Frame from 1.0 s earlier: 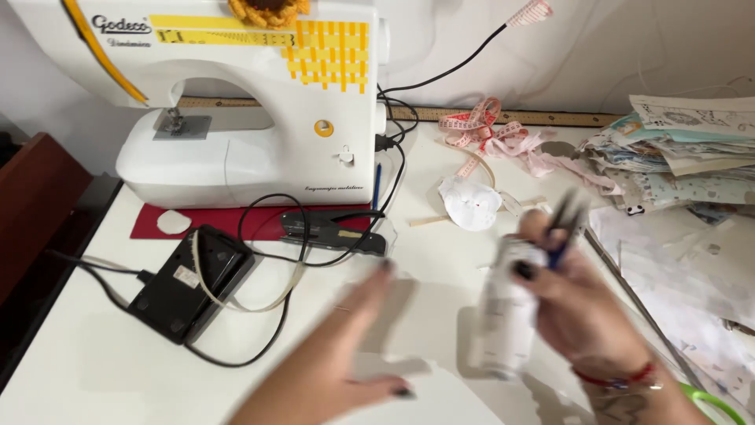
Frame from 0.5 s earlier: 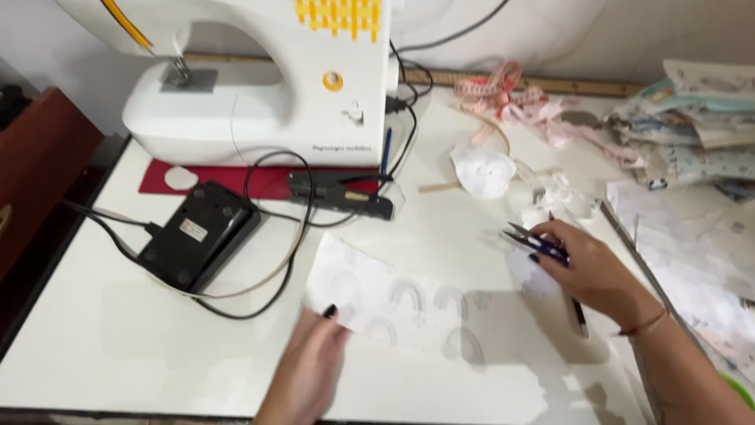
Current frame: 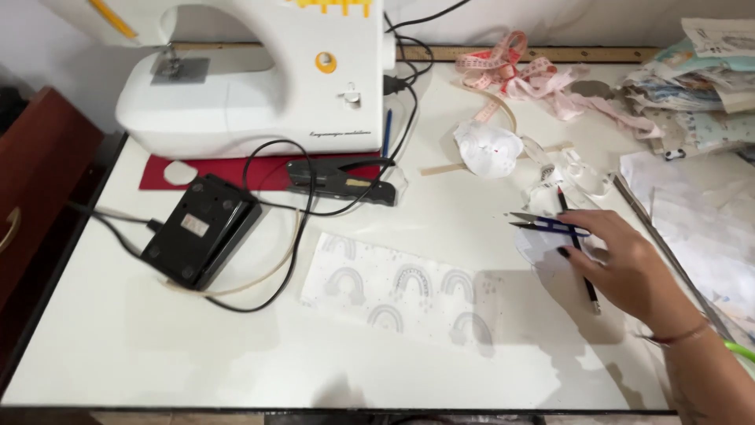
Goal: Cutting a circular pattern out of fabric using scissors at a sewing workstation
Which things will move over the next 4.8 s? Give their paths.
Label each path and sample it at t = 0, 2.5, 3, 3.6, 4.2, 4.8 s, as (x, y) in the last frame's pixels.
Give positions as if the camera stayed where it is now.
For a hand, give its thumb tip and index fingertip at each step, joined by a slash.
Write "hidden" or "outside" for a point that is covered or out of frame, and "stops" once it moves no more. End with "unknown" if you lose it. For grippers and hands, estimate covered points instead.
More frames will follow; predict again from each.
dark blue thread snips: (550, 226) (563, 218) stops
smartphone in pink case: hidden (659, 189) (555, 192) (520, 224) (509, 229) (492, 242)
left hand: (240, 362)/(211, 282) (312, 356)/(257, 364) (440, 281)/(455, 269) (471, 259)/(482, 234) (484, 271)/(483, 218) (501, 277)/(500, 220)
right hand: (568, 252)/(562, 217) (701, 242)/(644, 181) (533, 259)/(554, 187) (506, 282)/(515, 216) (506, 289)/(506, 219) (486, 300)/(494, 222)

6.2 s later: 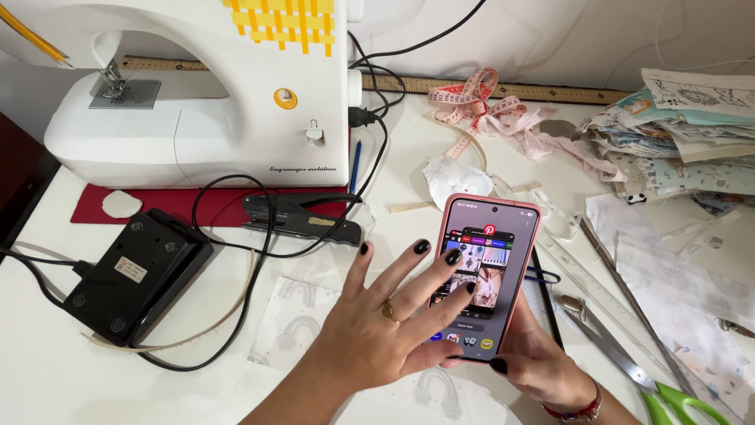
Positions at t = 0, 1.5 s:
left hand: (465, 350)/(469, 295) (469, 384)/(479, 335)
right hand: (492, 365)/(479, 262) (496, 348)/(475, 266)

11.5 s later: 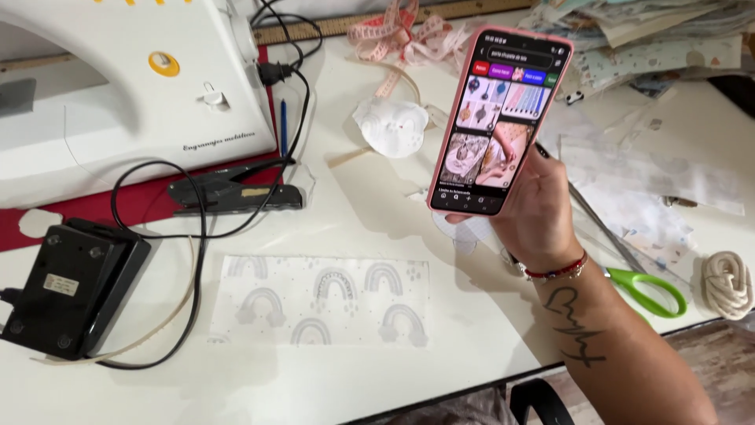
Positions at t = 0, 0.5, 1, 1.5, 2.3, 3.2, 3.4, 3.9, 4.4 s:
smartphone in pink case: (499, 123) (498, 125) (493, 139) (491, 148) (486, 153) (490, 146) (489, 145) (487, 152) (486, 151)
right hand: (528, 146)/(459, 134) (526, 146)/(461, 132) (518, 162)/(466, 139) (510, 163)/(484, 141) (487, 205)/(480, 153) (486, 221)/(473, 149) (502, 173)/(475, 145) (493, 185)/(478, 156) (494, 184)/(476, 155)

